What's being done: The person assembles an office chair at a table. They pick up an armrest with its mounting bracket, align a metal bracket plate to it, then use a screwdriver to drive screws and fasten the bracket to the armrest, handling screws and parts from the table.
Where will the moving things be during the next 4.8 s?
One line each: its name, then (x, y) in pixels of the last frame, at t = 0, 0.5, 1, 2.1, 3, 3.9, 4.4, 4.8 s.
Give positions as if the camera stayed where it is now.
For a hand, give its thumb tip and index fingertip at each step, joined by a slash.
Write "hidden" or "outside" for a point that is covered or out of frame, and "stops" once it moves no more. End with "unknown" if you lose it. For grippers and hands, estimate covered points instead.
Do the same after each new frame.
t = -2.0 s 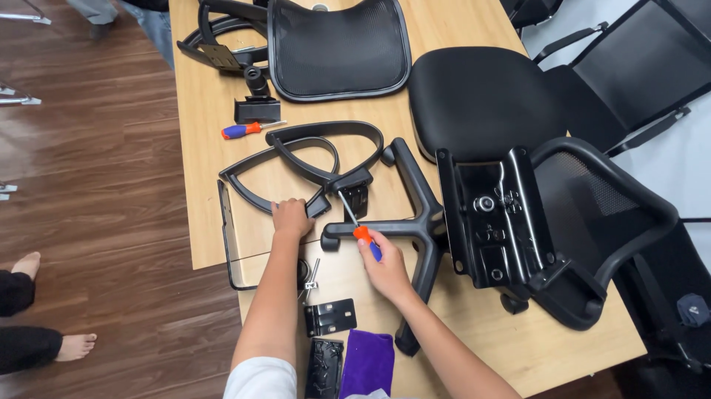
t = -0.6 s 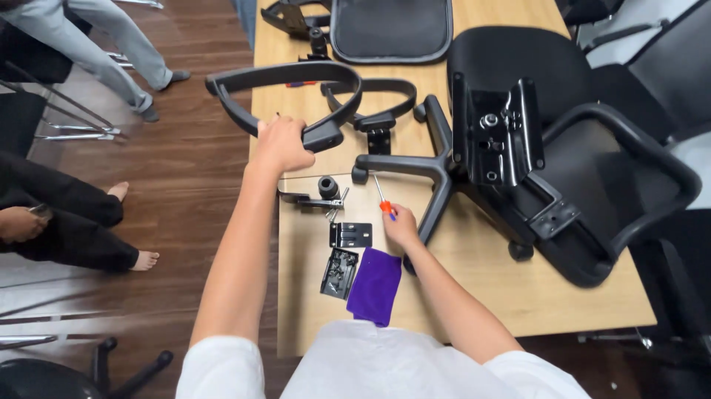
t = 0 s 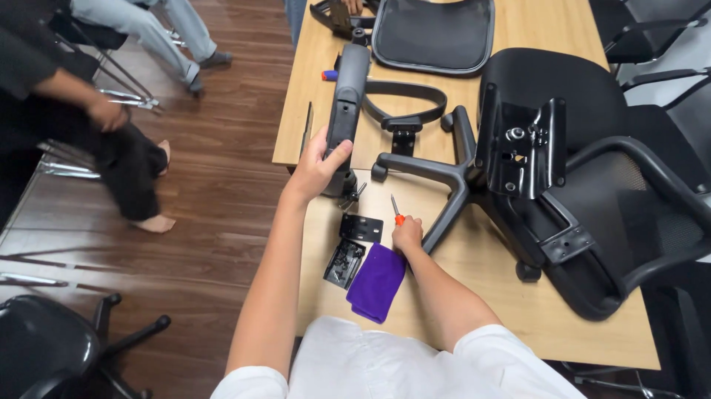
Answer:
black loop armrest: (347, 111) (318, 136) (316, 130) (384, 148) (384, 148) (372, 143) (344, 118) (353, 111)
left hand: (350, 144)/(351, 130) (312, 141)/(323, 135) (295, 140)/(315, 123) (368, 214)/(381, 180) (357, 171)/(358, 161) (339, 163)/(345, 152) (318, 139)/(323, 129) (323, 140)/(328, 128)
right hand: (397, 224)/(404, 220) (386, 225)/(393, 207) (370, 240)/(373, 214) (408, 158)/(408, 166) (412, 177)/(400, 178) (402, 185)/(401, 169) (380, 211)/(382, 202) (372, 231)/(379, 215)

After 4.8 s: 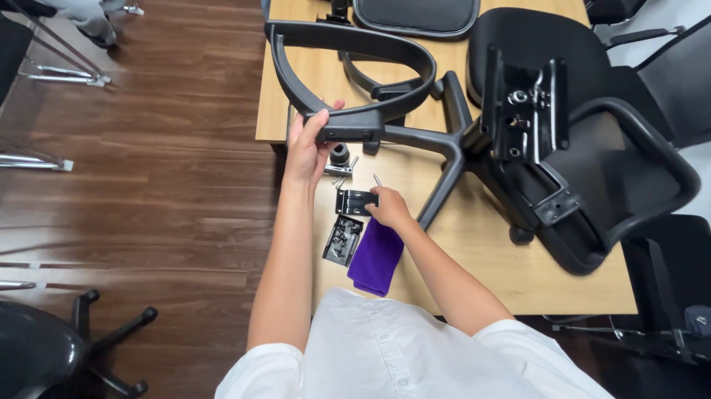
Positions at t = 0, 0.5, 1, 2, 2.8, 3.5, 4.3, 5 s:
black loop armrest: (351, 80) (348, 74) (344, 75) (340, 104) (320, 162) (323, 162) (324, 168) (358, 173)
black metal bracket plate: (357, 203) (357, 206) (357, 207) (386, 165) (388, 145) (363, 162) (366, 144) (396, 141)
left hand: (322, 113)/(323, 100) (316, 104)/(318, 92) (317, 105)/(317, 95) (316, 106)/(326, 111) (286, 116)/(322, 129) (332, 168)/(332, 143) (332, 159)/(333, 128) (358, 159)/(358, 150)
right hand: (367, 207)/(372, 190) (373, 220)/(371, 192) (377, 211)/(371, 193) (398, 157)/(395, 145) (421, 138)/(411, 129) (384, 155)/(380, 140) (370, 168)/(364, 158) (361, 168)/(352, 167)

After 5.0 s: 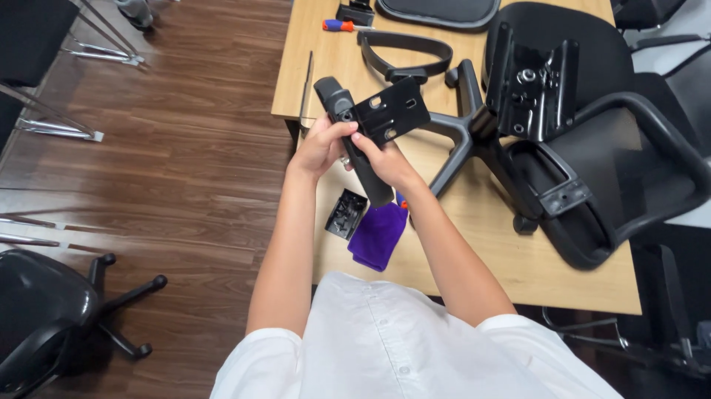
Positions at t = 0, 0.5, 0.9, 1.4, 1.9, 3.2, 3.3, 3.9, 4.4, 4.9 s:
black loop armrest: (352, 140) (379, 156) (380, 152) (380, 154) (385, 155) (383, 143) (383, 143) (380, 147) (387, 146) (389, 148)
black metal bracket plate: (391, 113) (411, 120) (415, 122) (420, 129) (423, 133) (428, 152) (424, 152) (419, 147) (425, 146) (428, 149)
small dark screw: hidden hidden hidden hidden (350, 184) (369, 144) (357, 146) (342, 201) hidden hidden
left hand: (352, 124)/(354, 117) (333, 155)/(331, 150) (344, 206)/(343, 201) (344, 205)/(352, 198) (349, 184)/(349, 182) (361, 146)/(361, 139) (350, 148)/(352, 141) (342, 199)/(341, 199) (331, 190)/(333, 184) (342, 205)/(339, 195)
right hand: (355, 135)/(348, 135) (373, 140)/(370, 145) (375, 139)/(373, 146) (381, 147)/(377, 159) (386, 149)/(383, 159) (386, 160)/(378, 161) (385, 159)/(378, 162) (380, 161)/(377, 169) (386, 159)/(382, 168) (390, 159)/(386, 166)

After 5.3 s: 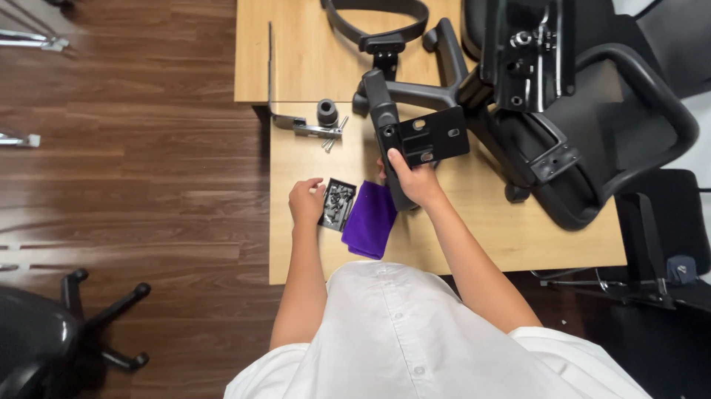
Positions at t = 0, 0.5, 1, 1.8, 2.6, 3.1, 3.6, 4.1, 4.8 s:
small dark screw: hidden hidden hidden hidden (359, 122) (321, 114) (388, 124) (398, 129) (393, 128)
left hand: (322, 186)/(320, 180) (333, 210)/(330, 204) (337, 206)/(332, 198) (349, 189)/(344, 185) (360, 130)/(358, 113) (315, 119)/(320, 107) (388, 135)/(385, 117) (399, 138)/(398, 123) (392, 139)/(390, 120)

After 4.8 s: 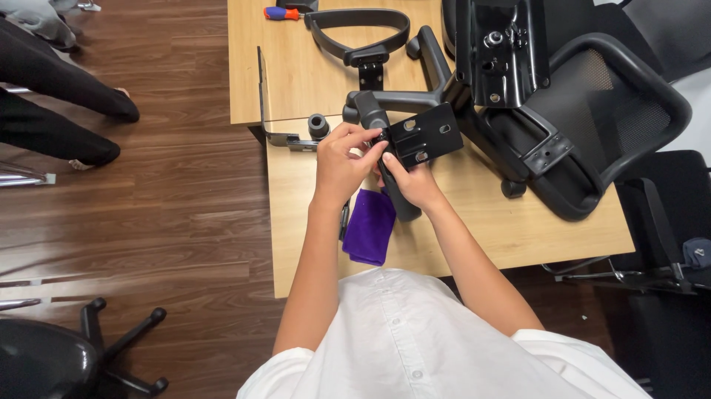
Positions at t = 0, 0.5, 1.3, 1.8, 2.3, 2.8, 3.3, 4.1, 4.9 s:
black loop armrest: (384, 153) (384, 158) (393, 145) (395, 140) (393, 147) (394, 152) (395, 152) (397, 160) (397, 162)
orange and blue screwdriver: (377, 170) (377, 170) (377, 170) (367, 155) (346, 142) (335, 140) (350, 137) (356, 134) (354, 133)
black metal bracket plate: (423, 136) (423, 131) (436, 124) (436, 129) (428, 130) (422, 129) stops
left hand: (384, 145)/(380, 127) (320, 151)/(314, 139) (376, 175)/(364, 177) (388, 177)/(373, 188) (341, 148)/(331, 148) (311, 130)/(302, 125) (327, 125)/(318, 121) (345, 128)/(329, 93) (338, 119)/(337, 83)
right hand: (386, 155)/(378, 156) (384, 152)/(379, 160) (397, 143)/(391, 153) (397, 145)/(389, 155) (391, 146)/(385, 153) (385, 145)/(384, 149) (385, 148)/(384, 151) stops

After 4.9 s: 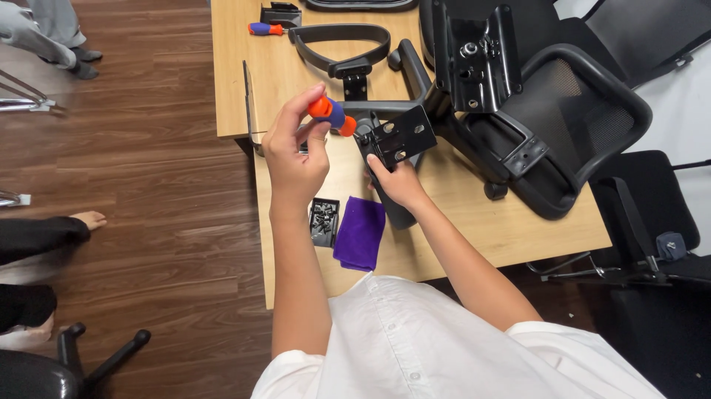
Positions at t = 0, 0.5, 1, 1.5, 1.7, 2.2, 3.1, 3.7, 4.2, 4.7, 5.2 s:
black loop armrest: (382, 166) (382, 169) (383, 174) (384, 181) (383, 181) (381, 183) (380, 183) (380, 184) (378, 185) stops
black metal bracket plate: (402, 137) (402, 138) (401, 142) (401, 144) (401, 144) (401, 144) (398, 145) (398, 143) (397, 145) (396, 148) (395, 151)
small dark screw: (364, 140) (363, 143) (365, 144) (364, 147) (365, 146) (365, 148) (362, 148) (362, 148) (360, 148) stops
left hand: (323, 122)/(321, 86) (343, 119)/(322, 87) (329, 123)/(331, 89) (329, 124)/(322, 91) (321, 130)/(333, 94) (336, 118)/(333, 94) (327, 120)/(330, 89) (336, 121)/(326, 94) (323, 125)/(328, 88) (337, 123)/(321, 103) (325, 125)/(323, 90)

